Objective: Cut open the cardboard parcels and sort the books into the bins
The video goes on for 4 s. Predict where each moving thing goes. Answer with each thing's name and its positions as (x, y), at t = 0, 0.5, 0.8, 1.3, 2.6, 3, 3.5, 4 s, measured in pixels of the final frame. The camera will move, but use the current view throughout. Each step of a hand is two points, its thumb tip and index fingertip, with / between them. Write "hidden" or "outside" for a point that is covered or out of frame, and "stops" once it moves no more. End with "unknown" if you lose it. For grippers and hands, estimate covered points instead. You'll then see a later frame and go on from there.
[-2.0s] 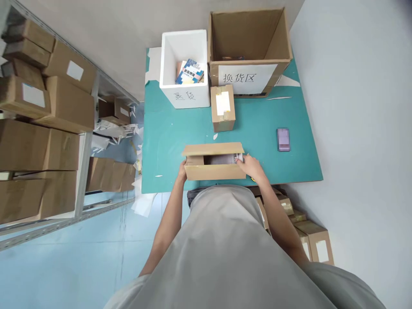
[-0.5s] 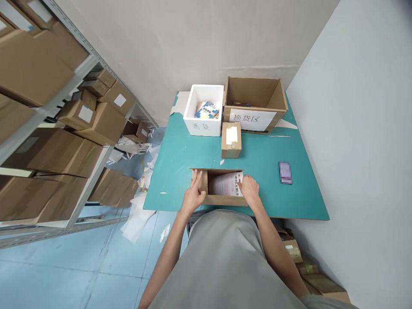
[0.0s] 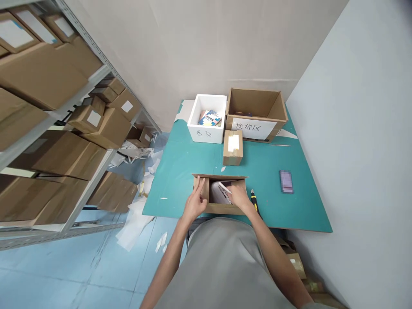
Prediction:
pink and white book: (222, 192) (235, 185) (242, 174) (216, 144) (224, 133) (243, 132) (224, 137) (242, 140)
left hand: (203, 201)/(205, 178) (211, 189)/(205, 170) (204, 174)/(208, 168) (197, 157)/(198, 149) (217, 161)/(216, 151) (236, 177)/(239, 157) (209, 160)/(209, 156) (237, 183)/(237, 158)
right hand: (229, 194)/(226, 195) (252, 184)/(245, 181) (271, 174)/(265, 167) (265, 136)/(260, 127) (250, 146)/(255, 125) (257, 143)/(245, 132) (249, 144)/(244, 130) (254, 146)/(245, 134)

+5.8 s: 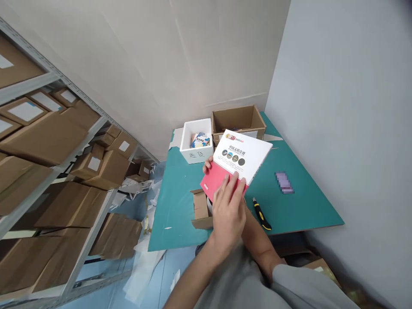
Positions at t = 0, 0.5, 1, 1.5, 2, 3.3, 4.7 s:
pink and white book: (235, 167) (209, 172) (199, 185) (216, 194) (220, 192) (218, 190) hidden
white foam wrapping sheet: (217, 209) (217, 209) hidden hidden hidden hidden (216, 197)
left hand: (239, 197)/(248, 179) (199, 176)/(202, 175) (213, 188)/(215, 185) (201, 194)/(199, 194) (199, 194)/(200, 189) (202, 201)/(202, 193) (211, 201)/(214, 201)

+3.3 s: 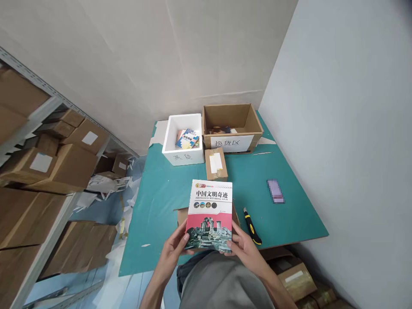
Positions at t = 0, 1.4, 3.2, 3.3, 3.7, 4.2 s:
larger brown cardboard box: (183, 218) (183, 218) (183, 218) (183, 218) (175, 229) (126, 243)
white foam wrapping sheet: hidden (207, 221) (36, 262) (75, 295) stops
left hand: (190, 235)/(189, 217) (199, 225)/(203, 223) (112, 241)/(111, 235) (138, 245)/(143, 235) (167, 254)/(175, 236) (108, 241)/(121, 240)
right hand: (227, 245)/(227, 216) (223, 228)/(220, 213) (177, 265)/(186, 257) unknown

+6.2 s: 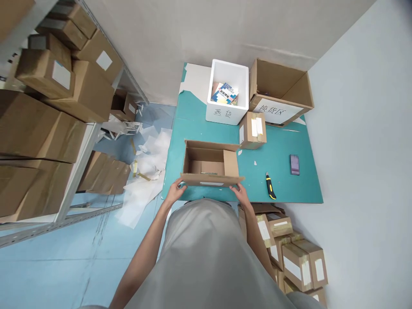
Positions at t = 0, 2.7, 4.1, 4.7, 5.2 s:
larger brown cardboard box: (211, 164) (212, 181) (273, 180) (216, 304) outside
left hand: (187, 186)/(189, 180) (195, 179)/(190, 179) (258, 225)/(260, 219) outside outside

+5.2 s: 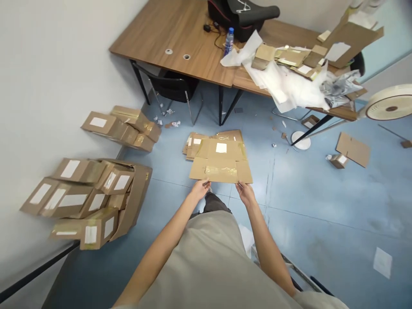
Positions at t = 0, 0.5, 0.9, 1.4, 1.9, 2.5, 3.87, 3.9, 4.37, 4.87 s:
larger brown cardboard box: (221, 159) (238, 150) (230, 146) (230, 146) (230, 146) hidden hidden hidden hidden hidden
left hand: (210, 181)/(207, 178) (231, 167)/(229, 164) (201, 178)/(198, 177) (110, 230)/(112, 229) outside outside outside outside outside outside
right hand: (238, 181)/(242, 180) (256, 167)/(259, 167) (230, 173)/(233, 174) (126, 212)/(134, 207) outside outside outside outside outside outside

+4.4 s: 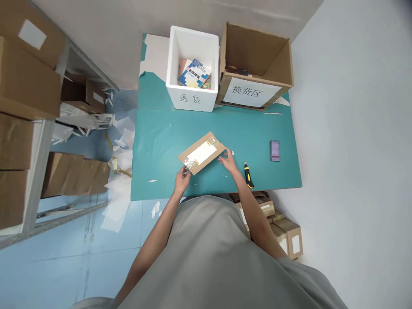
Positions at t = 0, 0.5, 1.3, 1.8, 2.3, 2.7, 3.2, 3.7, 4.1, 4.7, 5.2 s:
small taped cardboard parcel with white label: (202, 153) (223, 153) (237, 154) (237, 154) (241, 154) (228, 150) (206, 167) (207, 162) (203, 171) (201, 176) (200, 176)
left hand: (192, 174)/(189, 166) (220, 159)/(216, 155) (249, 153)/(239, 149) (248, 153)/(240, 149) (246, 154)/(240, 151) (220, 156)/(218, 153) (184, 178)/(184, 172) (184, 184)/(184, 178) (176, 187)/(177, 184) (172, 185)/(172, 184) (175, 195)/(176, 186)
right hand: (219, 157)/(223, 147) (251, 157)/(250, 155) (274, 157)/(274, 156) (272, 158)/(273, 156) (274, 158)/(273, 157) (254, 160)/(254, 157) (222, 182)/(222, 179) (218, 184)/(221, 177) (217, 189)/(218, 184) (216, 183)/(217, 180) (211, 194)/(213, 188)

